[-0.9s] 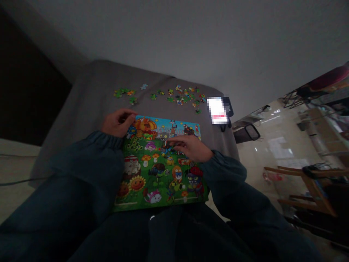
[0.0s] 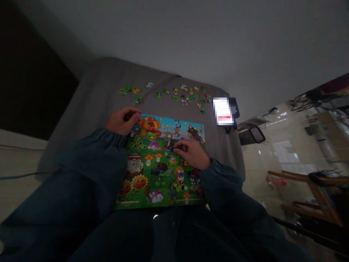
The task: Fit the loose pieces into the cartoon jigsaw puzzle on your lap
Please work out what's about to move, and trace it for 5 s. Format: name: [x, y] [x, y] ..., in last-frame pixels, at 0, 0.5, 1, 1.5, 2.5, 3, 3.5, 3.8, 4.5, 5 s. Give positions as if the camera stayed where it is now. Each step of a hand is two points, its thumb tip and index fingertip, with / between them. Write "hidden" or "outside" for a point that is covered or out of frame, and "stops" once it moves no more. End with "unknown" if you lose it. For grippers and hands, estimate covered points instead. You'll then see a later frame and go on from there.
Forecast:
dark multicolored jigsaw piece: [172, 148] [170, 148] [172, 150] [178, 147] [173, 140] [171, 141] hidden hidden hidden hidden
left hand: [139, 115]/[141, 114] [139, 115]/[141, 114] [139, 115]/[141, 114] [140, 115]/[141, 114] [140, 116]/[141, 114] [139, 116]/[141, 114] [140, 116]/[140, 115] [138, 115]/[138, 115] [141, 104]/[139, 97] [137, 106]/[135, 99]
right hand: [174, 151]/[174, 149] [174, 152]/[171, 150] [174, 156]/[175, 150] [179, 150]/[176, 147] [179, 142]/[172, 141] [172, 146]/[171, 140] [173, 147]/[175, 132] [173, 147]/[174, 133] [174, 145]/[175, 126] [173, 145]/[168, 121]

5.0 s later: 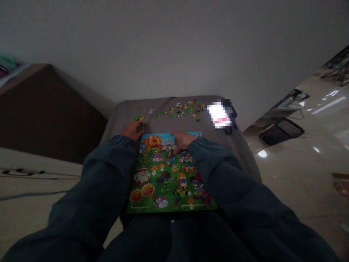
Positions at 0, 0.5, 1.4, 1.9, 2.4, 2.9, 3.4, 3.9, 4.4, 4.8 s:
green jigsaw piece: [143, 125] [144, 123] [168, 159] [173, 161] [173, 164] [171, 162] [172, 163] [172, 163] [174, 165] [174, 166]
left hand: [145, 129]/[144, 124] [145, 126]/[144, 123] [162, 164]/[167, 163] [167, 168]/[174, 166] [172, 171]/[173, 162] [171, 171]/[171, 165] [171, 180]/[172, 163] [173, 178]/[171, 164] [169, 167]/[171, 166] [169, 168]/[172, 167]
right hand: [176, 155]/[169, 135] [172, 150]/[170, 131] [176, 140]/[173, 135] stops

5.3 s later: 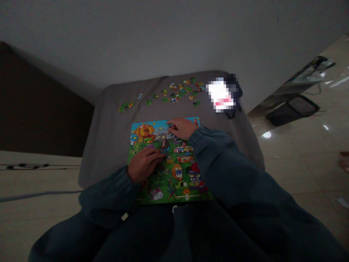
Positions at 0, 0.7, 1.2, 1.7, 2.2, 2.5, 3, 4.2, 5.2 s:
left hand: [161, 158]/[165, 155] [162, 153]/[163, 148] [162, 153]/[163, 147] [169, 179]/[171, 159] [158, 185]/[164, 167] [158, 189]/[163, 172] [159, 189]/[163, 172] [117, 128]/[116, 125] [121, 130]/[118, 124]
right hand: [169, 130]/[167, 125] [170, 130]/[167, 125] [170, 129]/[167, 125] [170, 132]/[167, 126] [178, 186]/[170, 177] [175, 180]/[172, 171] [171, 181]/[169, 173] [174, 105]/[173, 99] unknown

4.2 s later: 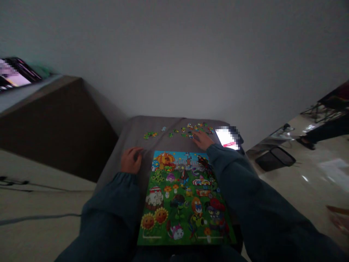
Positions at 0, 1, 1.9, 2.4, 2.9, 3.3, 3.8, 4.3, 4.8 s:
orange patterned jigsaw piece: hidden hidden [200, 209] [191, 203] [195, 204] [198, 210] [190, 229] [197, 225] [197, 202]
blue and white patterned jigsaw piece: hidden hidden [209, 209] [204, 207] [206, 203] [204, 210] [199, 232] [203, 226] [202, 204]
left hand: [143, 151]/[141, 148] [144, 153]/[142, 147] [199, 215]/[198, 218] [191, 204]/[187, 207] [195, 208]/[192, 201] [201, 215]/[203, 214] [187, 228]/[196, 211] [196, 229]/[196, 207] [191, 217]/[196, 206]

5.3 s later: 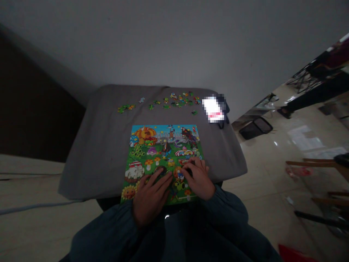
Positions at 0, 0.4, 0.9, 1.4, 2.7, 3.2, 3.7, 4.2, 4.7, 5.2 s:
dark green jigsaw piece: [194, 113] [194, 113] [194, 113] [194, 113] [194, 113] [194, 113] [194, 120] [188, 169] [185, 168] hidden
left hand: [170, 187]/[174, 178] [169, 187]/[175, 178] [169, 186]/[173, 178] [169, 189]/[173, 179] [161, 183]/[167, 170] [178, 167]/[185, 156] [139, 124]/[142, 120] [140, 124]/[144, 123] stops
right hand: [182, 169]/[182, 172] [182, 169]/[185, 168] [176, 188]/[176, 171] [174, 191]/[175, 170] [178, 192]/[174, 175] [198, 130]/[195, 121] [193, 125]/[191, 125] [190, 174]/[188, 171] [187, 173]/[185, 163] [190, 135]/[189, 125]

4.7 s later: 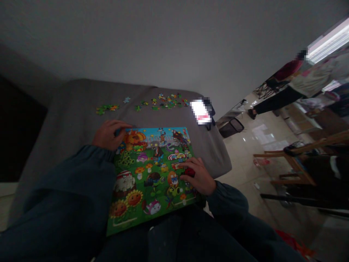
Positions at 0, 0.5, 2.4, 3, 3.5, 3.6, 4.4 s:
red patterned jigsaw piece: hidden hidden [175, 110] [176, 112] [142, 144] stops
left hand: [125, 128]/[131, 127] [124, 128]/[130, 128] [124, 130]/[133, 129] [120, 128]/[129, 127] [124, 132]/[133, 131] [129, 135]/[136, 133] [141, 155]/[142, 143]
right hand: [181, 177]/[179, 166] [183, 138]/[181, 128] [179, 110]/[180, 107] [174, 112]/[175, 109] [144, 147]/[144, 147] [148, 147]/[147, 145] [193, 121]/[195, 121]

